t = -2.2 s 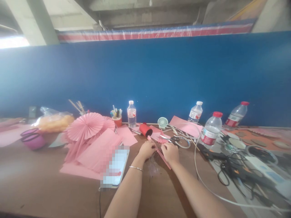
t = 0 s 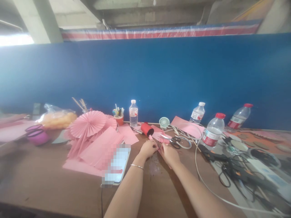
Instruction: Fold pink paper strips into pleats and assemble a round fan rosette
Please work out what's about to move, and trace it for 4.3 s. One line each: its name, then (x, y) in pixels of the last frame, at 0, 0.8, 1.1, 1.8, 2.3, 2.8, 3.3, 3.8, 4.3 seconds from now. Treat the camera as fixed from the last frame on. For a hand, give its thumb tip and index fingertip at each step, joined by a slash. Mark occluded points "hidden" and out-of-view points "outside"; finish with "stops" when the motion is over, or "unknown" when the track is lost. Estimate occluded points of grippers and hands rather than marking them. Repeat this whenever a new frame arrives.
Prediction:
left hand: (158, 148)/(158, 149) (155, 146)/(155, 147) (154, 146)/(155, 146) (156, 145)/(159, 145) (159, 145)/(160, 145) (159, 144)/(160, 144) stops
right hand: (161, 148)/(163, 149) (162, 149)/(164, 151) (162, 150)/(164, 151) (165, 145)/(164, 146) (161, 148)/(161, 146) (163, 146)/(162, 143) (162, 146)/(161, 142) (161, 145)/(160, 144) (162, 144)/(162, 146)

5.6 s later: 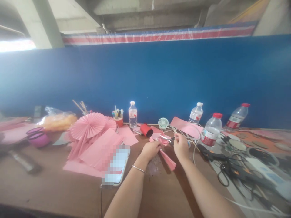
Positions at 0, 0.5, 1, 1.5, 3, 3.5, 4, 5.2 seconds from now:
black-handled scissors: (172, 140) (173, 142) (183, 150) (172, 163) (162, 157) (162, 156) (163, 156) (178, 143)
left hand: (160, 147)/(160, 147) (159, 146)/(159, 146) (160, 145)/(160, 146) (160, 146)/(161, 146) (161, 147)/(161, 147) (161, 146)/(161, 147) (159, 145)/(161, 146) (149, 138)/(148, 136)
right hand: (177, 139)/(174, 135) (176, 145)/(176, 142) (184, 153)/(187, 153) (176, 165)/(180, 168) (163, 161)/(168, 162) (163, 161)/(167, 162) (164, 160)/(168, 162) (174, 147)/(176, 147)

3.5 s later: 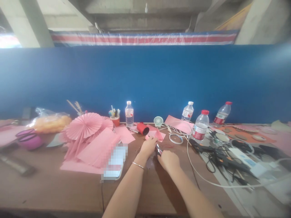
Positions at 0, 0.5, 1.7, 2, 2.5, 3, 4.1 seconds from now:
pleated pink paper strip: (157, 148) (158, 147) (160, 148) (160, 146) (159, 143) (159, 137) (158, 133)
black-handled scissors: (158, 150) (159, 150) (172, 137) (179, 140) stops
left hand: (157, 142)/(157, 143) (155, 142)/(157, 142) (146, 136)/(145, 134) (145, 135)/(144, 133) (157, 138)/(157, 137) (157, 136)/(156, 135) (160, 141)/(159, 141)
right hand: (159, 155)/(163, 156) (160, 154)/(164, 156) (169, 142)/(170, 142) (160, 143)/(159, 145) (160, 140)/(158, 143) (162, 138)/(161, 137) (161, 140)/(160, 140)

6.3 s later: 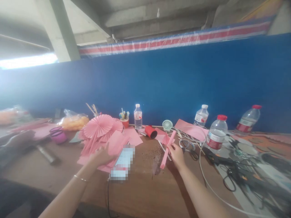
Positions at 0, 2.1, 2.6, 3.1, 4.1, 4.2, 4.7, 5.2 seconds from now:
pleated pink paper strip: (168, 150) (167, 146) (167, 146) (166, 148) (164, 158) stops
stack of pink paper sheets: (110, 150) (101, 141) (100, 144) (99, 149) stops
left hand: (115, 155)/(108, 143) (125, 130)/(124, 132) unknown
right hand: (168, 144)/(168, 149) (168, 144)/(167, 149) (168, 144)/(168, 149) (167, 144)/(167, 149) (167, 147)/(165, 146) (169, 147)/(167, 146) (180, 143)/(178, 142) (178, 143)/(178, 140)

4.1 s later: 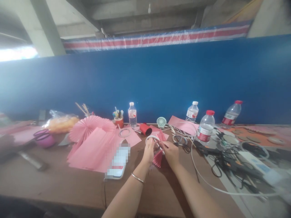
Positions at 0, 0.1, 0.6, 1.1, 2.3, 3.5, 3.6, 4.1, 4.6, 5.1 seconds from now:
white tape roll: (153, 142) (152, 142) (153, 142) (150, 141) (154, 139) (148, 144) (149, 139) (148, 135) (147, 135) (148, 132)
strip of white tape: hidden hidden hidden hidden hidden (172, 141) (174, 136) (165, 146) (168, 155) (161, 173)
left hand: (152, 140)/(155, 138) (152, 140)/(155, 138) (152, 139)/(155, 137) (141, 136)/(149, 135) (156, 148)/(160, 141) (152, 143)/(154, 143) (152, 142)/(154, 142) (151, 141)/(154, 139) stops
right hand: (162, 143)/(160, 143) (164, 143)/(161, 143) (173, 139)/(172, 138) (172, 139)/(172, 136) (161, 143)/(161, 140) (196, 138)/(204, 137) (191, 139)/(199, 136) (172, 152)/(164, 147) (192, 146)/(158, 156) (156, 141)/(156, 138)

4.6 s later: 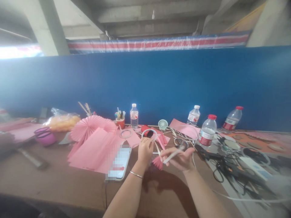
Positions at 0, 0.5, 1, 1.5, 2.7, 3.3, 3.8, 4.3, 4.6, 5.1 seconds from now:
pleated pink paper strip: (161, 154) (161, 154) (161, 154) (161, 154) (159, 154) (157, 136) (155, 129) (159, 114) (165, 114) (170, 116)
white tape roll: (150, 136) (151, 134) (154, 139) (148, 137) (144, 145) (144, 142) stops
strip of white tape: (172, 157) (164, 176) (164, 175) (165, 172) (152, 151) stops
left hand: (152, 142)/(154, 140) (154, 142)/(157, 139) (156, 143)/(157, 142) (151, 140)/(151, 139) (149, 143)/(151, 140) (154, 120)/(154, 120) (151, 115)/(151, 114) (153, 118)/(155, 117) (159, 119)/(161, 118) (163, 124)/(165, 121)
right hand: (196, 149)/(161, 158) (159, 143)/(159, 140) (159, 145)/(157, 146) (166, 141)/(166, 139) (161, 143)/(163, 137) (164, 123)/(164, 117) (173, 117)/(169, 115) (161, 124)/(163, 121) (165, 122)/(167, 122) (167, 124)/(171, 121)

